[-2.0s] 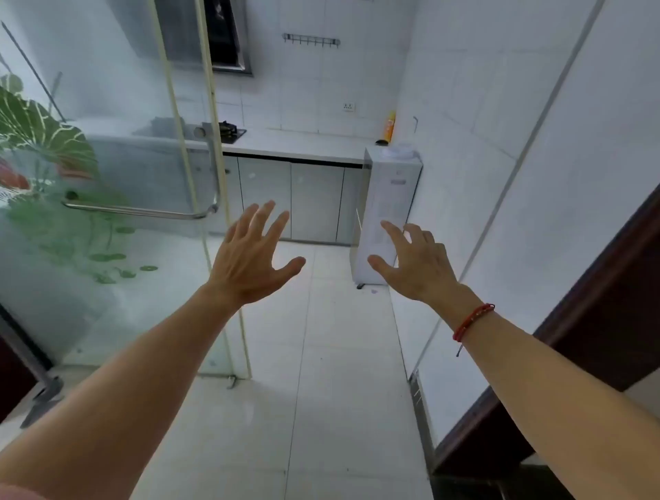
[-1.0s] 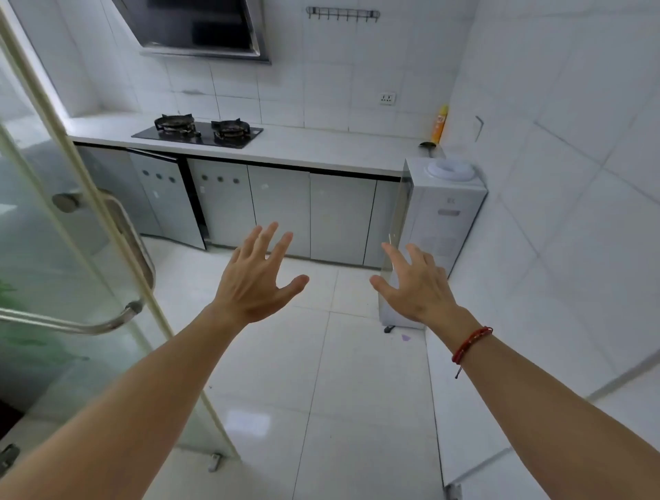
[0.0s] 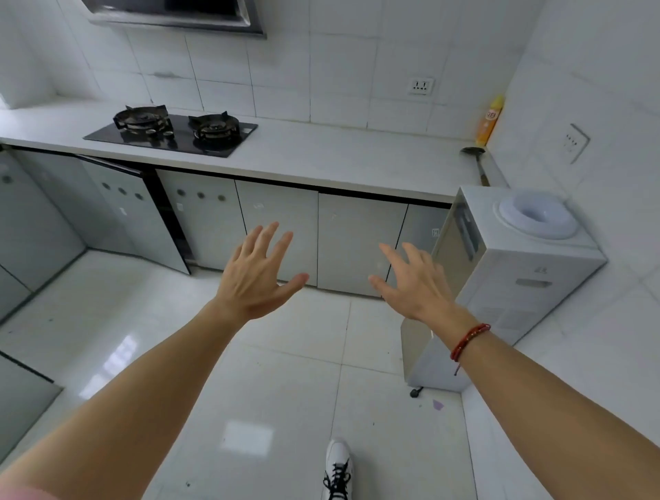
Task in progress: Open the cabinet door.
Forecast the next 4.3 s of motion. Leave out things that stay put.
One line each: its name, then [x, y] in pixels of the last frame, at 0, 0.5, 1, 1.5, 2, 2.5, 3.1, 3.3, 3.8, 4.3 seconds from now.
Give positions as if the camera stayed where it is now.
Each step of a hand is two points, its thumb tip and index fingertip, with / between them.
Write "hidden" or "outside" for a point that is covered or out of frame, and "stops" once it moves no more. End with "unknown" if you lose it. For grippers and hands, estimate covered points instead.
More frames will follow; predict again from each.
grey cabinet door with black frame: [355, 243] [355, 243] [355, 243] [355, 243] [355, 243] [355, 243] [355, 243] [355, 243] [361, 231] [360, 222]
left hand: [305, 274]/[287, 232] [316, 197]/[302, 173] [310, 174]/[299, 157] [296, 163]/[290, 153] [295, 164]/[289, 155] [305, 169]/[297, 173] [310, 177]/[308, 184] [311, 177]/[310, 183] [314, 177]/[313, 182] [310, 182]/[308, 191]
right hand: [374, 273]/[386, 241] [363, 204]/[368, 186] [347, 180]/[354, 166] [329, 165]/[338, 157] [325, 166]/[334, 159] [332, 174]/[340, 180] [329, 181]/[328, 182] [329, 181]/[328, 181] [325, 179]/[324, 178] [323, 186]/[324, 189]

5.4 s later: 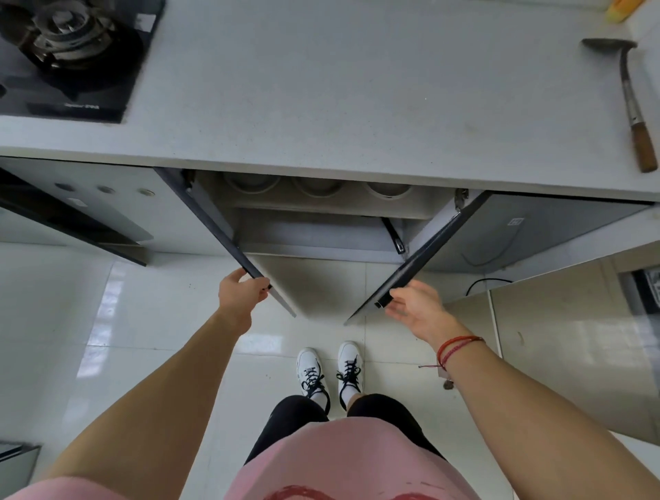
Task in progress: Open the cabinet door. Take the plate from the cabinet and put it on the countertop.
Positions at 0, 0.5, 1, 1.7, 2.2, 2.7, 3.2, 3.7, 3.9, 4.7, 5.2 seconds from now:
grey cabinet door with black frame: [233, 250] [216, 260] [206, 270] [194, 259] stops
grey cabinet door with black frame: [418, 263] [432, 281] [438, 289] [441, 274] stops
left hand: [266, 283]/[250, 271] [220, 309]/[208, 296] [181, 337]/[173, 323] [265, 282]/[240, 252] [274, 230]/[237, 196] [275, 225]/[235, 193] [255, 223]/[223, 208] [249, 217]/[230, 214] [248, 206]/[230, 204] [231, 179]/[232, 175] [229, 184]/[230, 176]
right hand: [390, 296]/[390, 288] [439, 333]/[441, 322] [455, 340]/[470, 330] [401, 287]/[420, 250] [356, 223]/[378, 184] [352, 213]/[370, 174] [311, 224]/[320, 192] [285, 225]/[294, 200] [277, 215]/[287, 193] [272, 173]/[275, 173] [271, 178]/[271, 173]

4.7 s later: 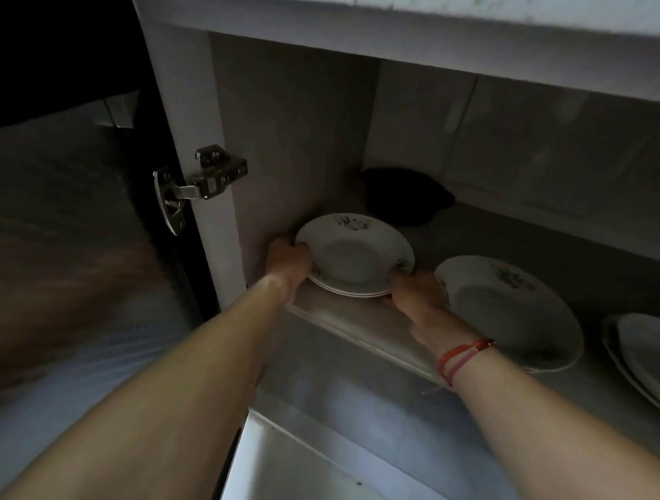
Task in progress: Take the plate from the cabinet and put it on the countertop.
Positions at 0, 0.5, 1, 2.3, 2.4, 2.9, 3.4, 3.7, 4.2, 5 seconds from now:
white plate with pink flower pattern: [354, 253] [351, 256] [373, 279] hidden hidden hidden hidden hidden hidden outside
left hand: [303, 248]/[309, 245] [295, 256]/[305, 246] [287, 280]/[297, 277] unknown
right hand: [387, 269]/[387, 275] [382, 276]/[383, 269] [423, 290]/[414, 286] unknown

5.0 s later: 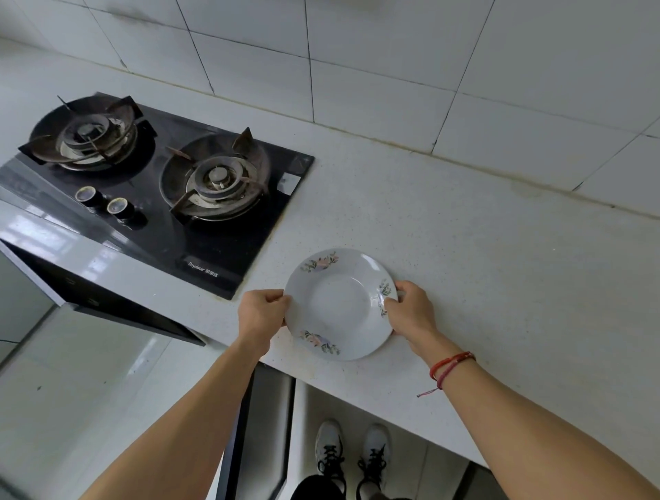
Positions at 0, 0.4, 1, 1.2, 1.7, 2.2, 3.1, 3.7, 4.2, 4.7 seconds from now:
white plate with pink flower pattern: [341, 303] [341, 303] [340, 303] [340, 304] [354, 263] [367, 218] [374, 206] stops
left hand: [286, 299]/[298, 296] [287, 297]/[296, 294] [282, 300]/[288, 295] [281, 300]/[288, 295] [293, 256]/[302, 248] [311, 209]/[316, 202] [325, 199]/[333, 193] [337, 193]/[324, 186] [357, 241]/[332, 204] [369, 276]/[336, 234]
right hand: [388, 300]/[384, 289] [388, 301]/[385, 289] [395, 300]/[395, 291] [395, 302]/[395, 294] [412, 263]/[409, 253] [428, 216]/[421, 208] [411, 201]/[409, 209] [416, 206]/[424, 192] [419, 240]/[438, 210] [438, 270]/[456, 232]

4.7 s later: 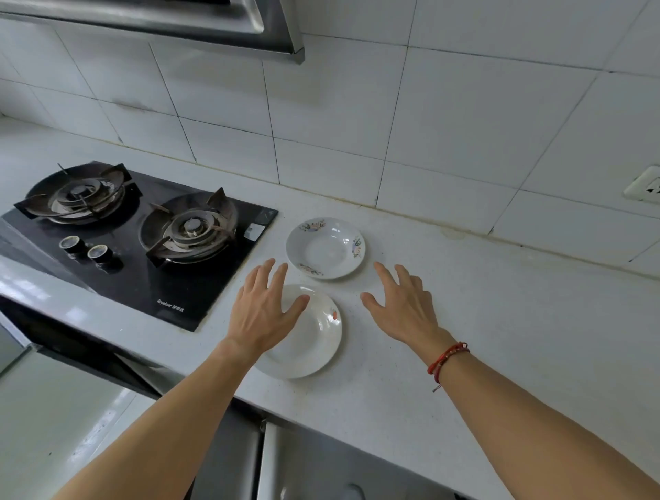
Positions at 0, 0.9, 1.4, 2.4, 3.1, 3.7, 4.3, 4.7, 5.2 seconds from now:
white plate with blue and pink flower pattern: hidden [370, 434] [370, 434] [370, 434] [373, 400] [372, 404] [368, 482] outside outside
left hand: [306, 295]/[282, 263] outside/[243, 431] outside [342, 427]/[340, 407] [353, 372]/[348, 370] [350, 376]/[347, 375] [333, 452]/[335, 454] outside outside
right hand: [365, 291]/[380, 261] outside/[407, 452] outside [392, 455]/[411, 432] [397, 398]/[402, 394] [400, 404]/[396, 396] [403, 483]/[396, 480] outside outside

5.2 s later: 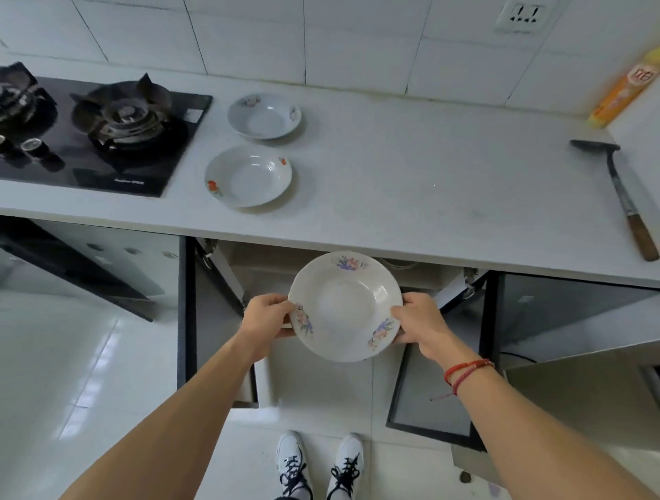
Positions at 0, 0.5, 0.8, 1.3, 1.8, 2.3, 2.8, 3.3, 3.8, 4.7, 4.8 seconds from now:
white plate with blue and pink flower pattern: [345, 305] [358, 308] [373, 290] [365, 223] [350, 163] [354, 153] [356, 152] [356, 148] [358, 131] [356, 84] [355, 85]
left hand: [295, 308]/[300, 306] [293, 302]/[304, 308] [300, 289]/[310, 292] [304, 233]/[310, 239] [306, 190]/[309, 195] [309, 186]/[314, 190] [310, 184]/[315, 188] [306, 179]/[314, 173] [305, 162]/[315, 157] [309, 119]/[321, 115] [309, 119]/[321, 115]
right hand: [394, 315]/[388, 313] [407, 310]/[398, 308] [415, 292]/[403, 291] [405, 236]/[396, 242] [393, 194]/[386, 201] [390, 186]/[383, 192] [389, 187]/[385, 191] [395, 184]/[391, 180] [398, 168]/[393, 166] [393, 124]/[385, 121] [391, 125]/[382, 123]

